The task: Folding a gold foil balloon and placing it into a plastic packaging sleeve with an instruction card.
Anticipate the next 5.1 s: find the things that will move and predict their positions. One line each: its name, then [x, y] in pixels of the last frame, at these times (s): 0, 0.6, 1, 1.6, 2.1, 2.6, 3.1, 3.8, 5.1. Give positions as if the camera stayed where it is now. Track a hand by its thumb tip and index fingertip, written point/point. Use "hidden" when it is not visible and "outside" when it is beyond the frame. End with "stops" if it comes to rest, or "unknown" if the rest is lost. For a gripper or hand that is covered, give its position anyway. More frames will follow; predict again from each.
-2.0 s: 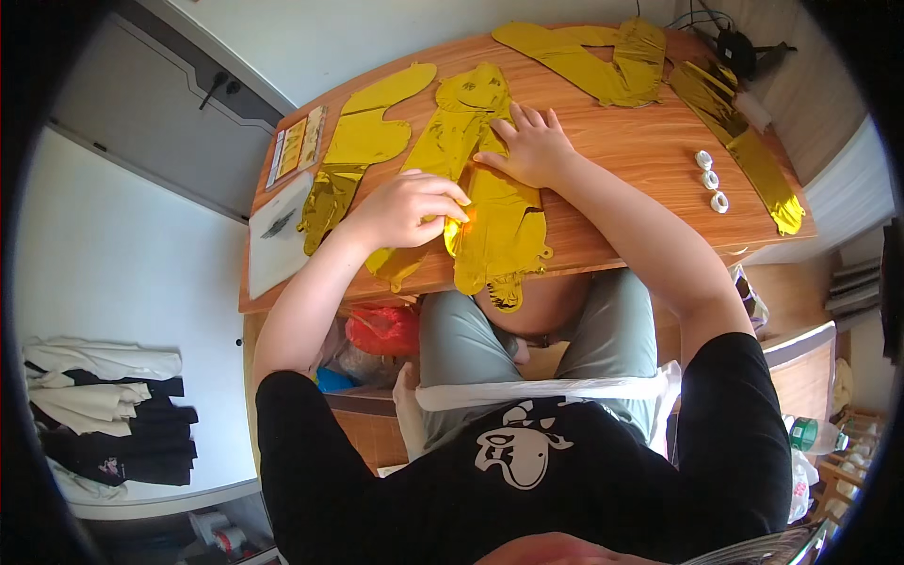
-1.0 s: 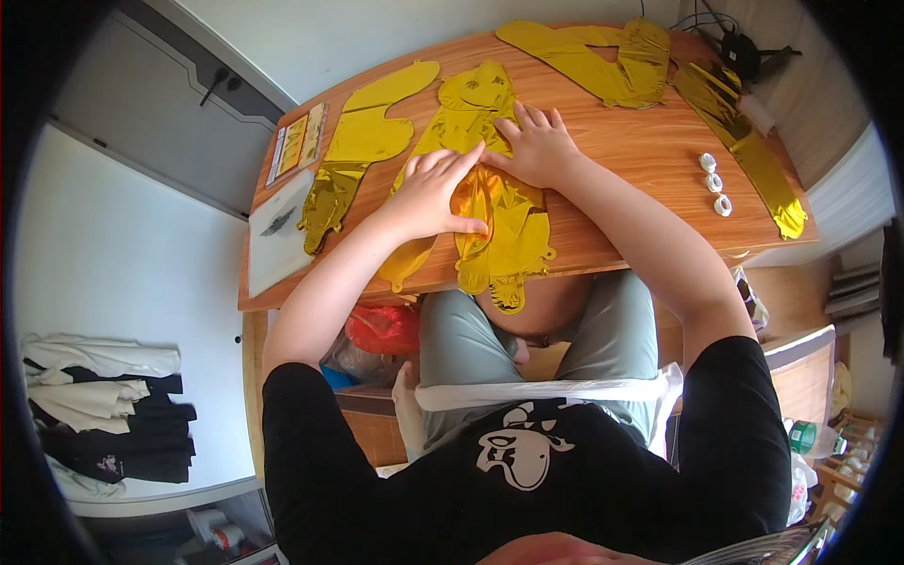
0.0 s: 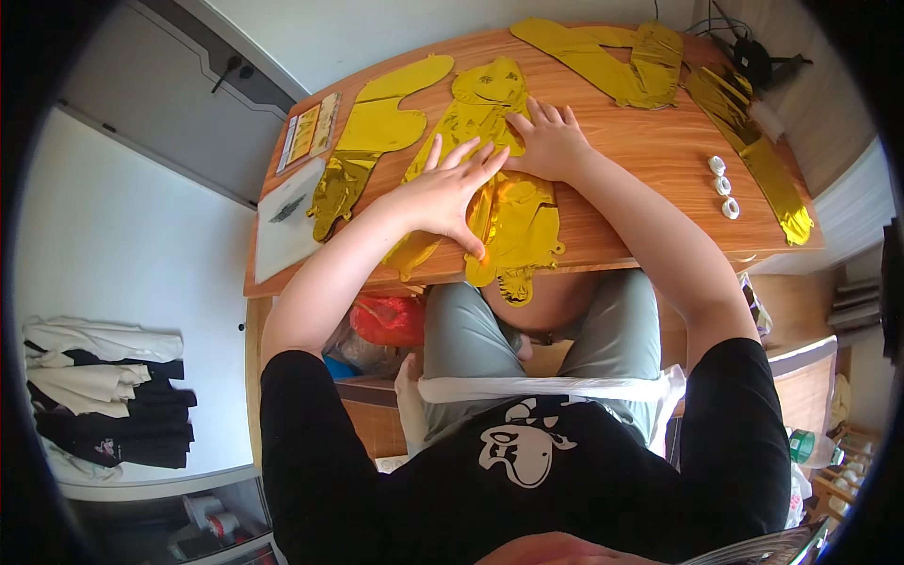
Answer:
gold foil letter balloon: [493, 178] [482, 176] [482, 169] [498, 171] [505, 171] [512, 169] [508, 170] stops
left hand: [472, 254]/[502, 149] [396, 249]/[379, 240] [392, 211]/[387, 197] [437, 151]/[435, 124] [473, 164]/[467, 127] [483, 175]/[478, 127] [482, 172]/[473, 120] [488, 187]/[480, 120] [485, 164]/[486, 123]

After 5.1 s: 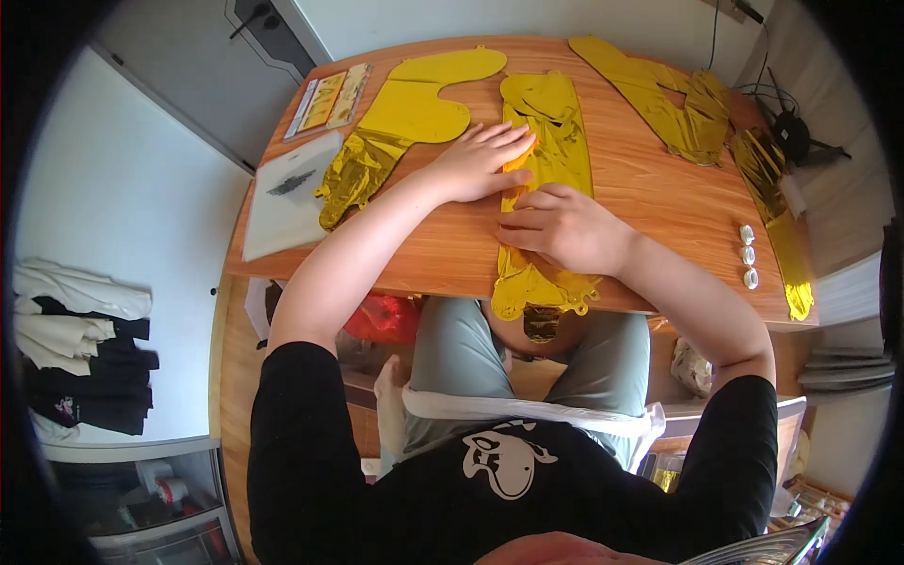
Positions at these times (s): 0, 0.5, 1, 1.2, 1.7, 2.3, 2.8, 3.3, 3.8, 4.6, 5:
left hand: [524, 179]/[532, 134] [504, 157]/[506, 111] [498, 155]/[505, 110] [501, 152]/[506, 99] [535, 192]/[543, 142] [547, 197]/[548, 142] [550, 234]/[557, 157] [552, 244]/[562, 161] [556, 213]/[563, 158] unknown
right hand: [534, 249]/[507, 235] [528, 250]/[502, 236] [527, 253]/[497, 237] [528, 255]/[500, 236] [518, 273]/[501, 237] [569, 176]/[569, 170] [572, 174]/[573, 162] [624, 268]/[590, 254] [563, 255]/[543, 238] [575, 254]/[580, 223] [565, 290]/[575, 200]

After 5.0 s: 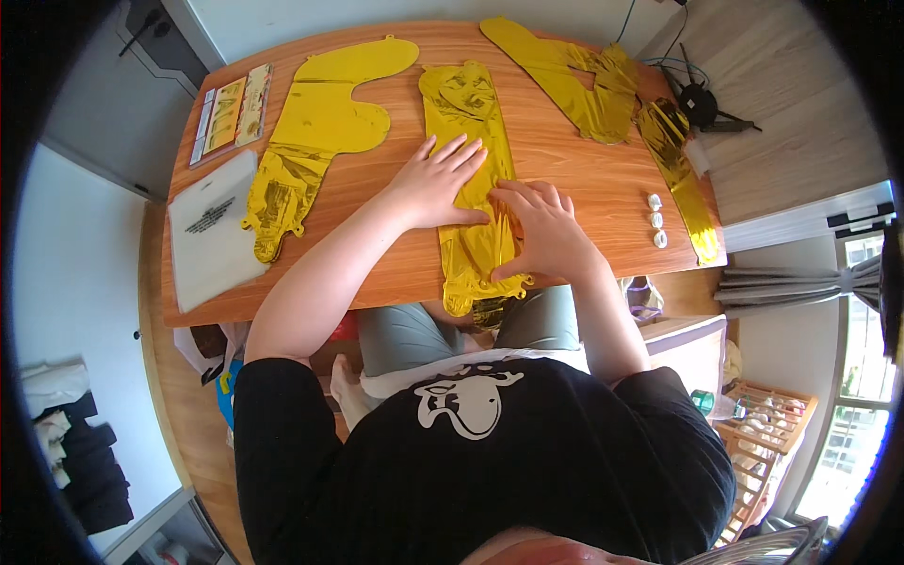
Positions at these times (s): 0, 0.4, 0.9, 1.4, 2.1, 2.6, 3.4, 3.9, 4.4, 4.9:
gold foil letter balloon: [473, 185] [473, 187] [474, 189] [479, 216] [492, 222] [490, 222] [490, 223] [490, 220] [493, 189] [493, 222]
right hand: [499, 274]/[498, 192] [519, 250]/[512, 194] [533, 232]/[517, 222] [530, 291]/[511, 261] [529, 290]/[514, 272] [532, 291]/[514, 271] [537, 293]/[518, 271] [528, 286]/[512, 264] [501, 226]/[498, 225] [519, 293]/[513, 279]

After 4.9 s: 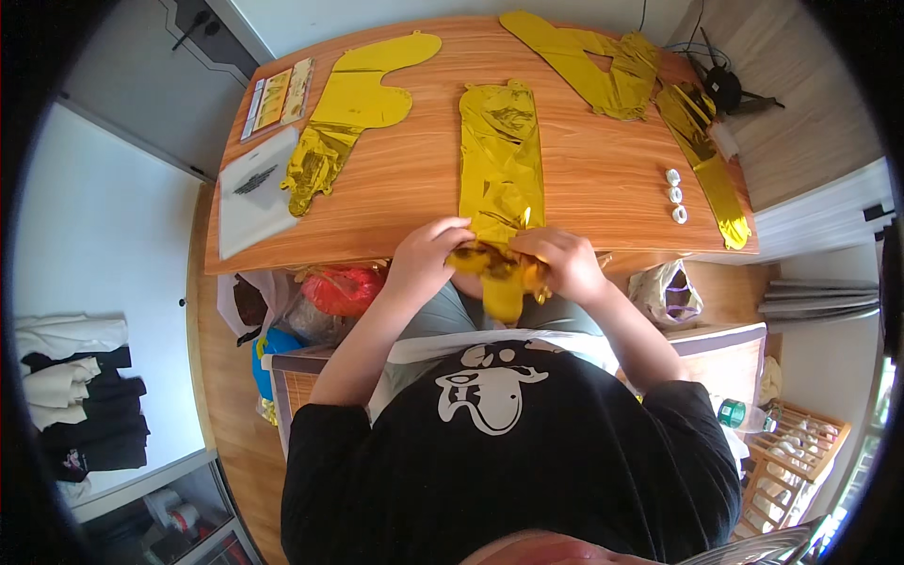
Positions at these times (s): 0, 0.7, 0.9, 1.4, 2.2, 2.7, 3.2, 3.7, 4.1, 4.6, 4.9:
gold foil letter balloon: [501, 188] [503, 194] [504, 194] [505, 168] [502, 159] [503, 158] [502, 156] [504, 160] [505, 161] [511, 171] [518, 177]
left hand: [465, 250]/[463, 227] [472, 253]/[482, 242] [475, 254]/[484, 243] [467, 219]/[460, 204] [476, 218]/[461, 188] [493, 248]/[491, 205] [499, 261]/[504, 222] [497, 258]/[507, 227] [497, 260]/[508, 228] [492, 259]/[506, 237] [480, 259]/[490, 247]
right hand: [527, 258]/[521, 243] [526, 265]/[517, 243] [526, 264]/[516, 243] [532, 221]/[523, 202] [513, 203]/[518, 201] [513, 203]/[522, 204] [526, 208]/[527, 197] [544, 225]/[556, 215] [555, 232]/[567, 215] [554, 255]/[547, 238] [556, 261]/[557, 255]

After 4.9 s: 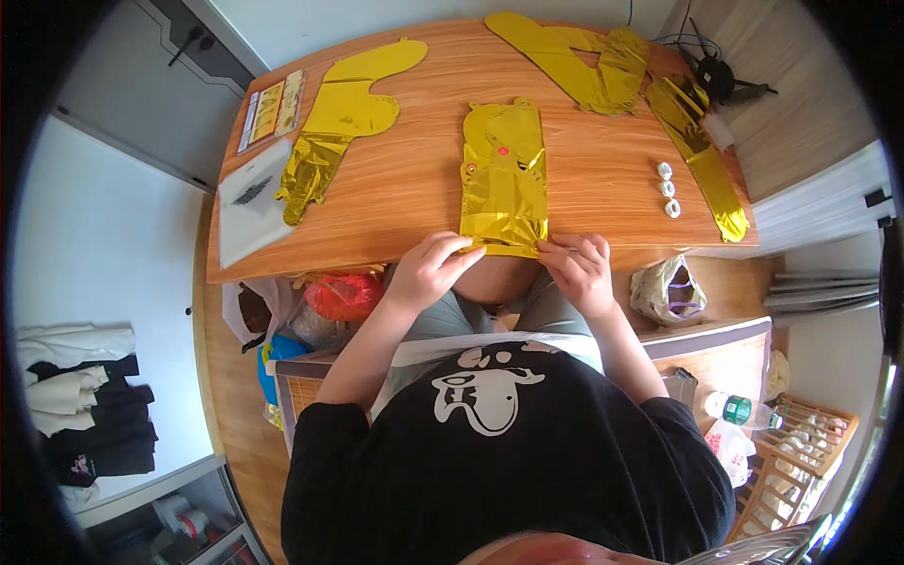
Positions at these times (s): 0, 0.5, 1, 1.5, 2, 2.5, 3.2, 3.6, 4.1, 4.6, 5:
gold foil letter balloon: [504, 178] [500, 183] [500, 185] [496, 189] [495, 209] [496, 200] [494, 214] [494, 214] [494, 197] [495, 178] [494, 216]
left hand: [470, 261]/[478, 249] [465, 268]/[465, 262] [475, 268]/[460, 203] [464, 260]/[468, 202] [455, 253]/[469, 222] [453, 242]/[467, 217] [455, 256]/[473, 230] [456, 257]/[472, 230] [463, 240]/[459, 219] [467, 220]/[449, 194] [459, 254]/[473, 228]
right hand: [546, 261]/[546, 255] [548, 264]/[553, 259] [535, 273]/[549, 218] [543, 250]/[532, 205] [544, 252]/[528, 231] [538, 239]/[526, 221] [529, 257]/[513, 231] [533, 251]/[519, 228] [530, 236]/[527, 215] [521, 205]/[532, 198] [535, 258]/[530, 239]

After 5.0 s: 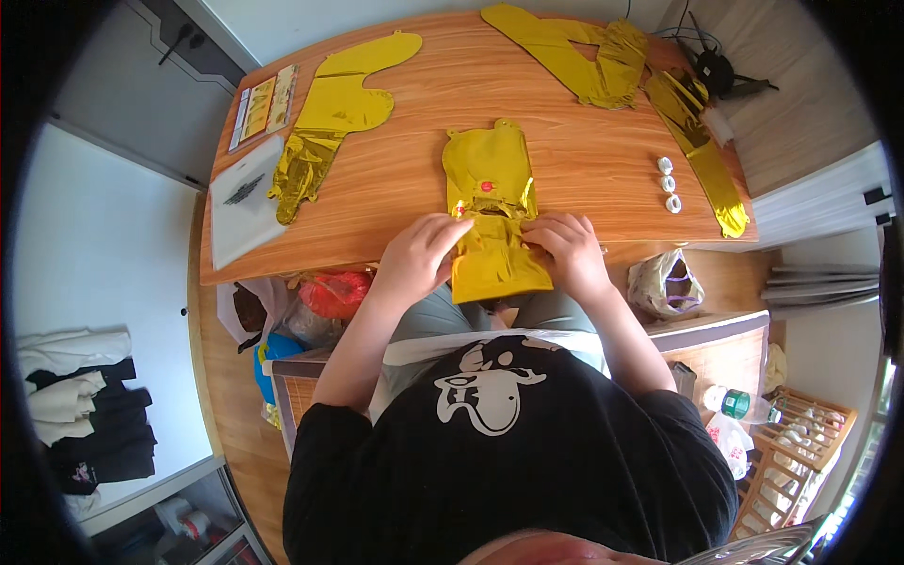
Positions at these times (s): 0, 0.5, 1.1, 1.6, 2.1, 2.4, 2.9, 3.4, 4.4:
gold foil letter balloon: [493, 212] [493, 215] [492, 178] [489, 170] stops
left hand: [457, 251]/[472, 225] [456, 252]/[481, 233] [463, 231]/[451, 206] [457, 205]/[435, 162] [458, 201]/[439, 172] [479, 179]/[476, 141] [494, 204]/[499, 158] [496, 213]/[502, 160] [430, 234]/[440, 212]
right hand: [535, 254]/[530, 235] [529, 257]/[506, 235] [520, 221]/[524, 202] [507, 194]/[528, 182] [507, 194]/[525, 180] [505, 194]/[524, 178] [527, 196]/[542, 166] [534, 212]/[542, 183] [475, 186]/[482, 147]

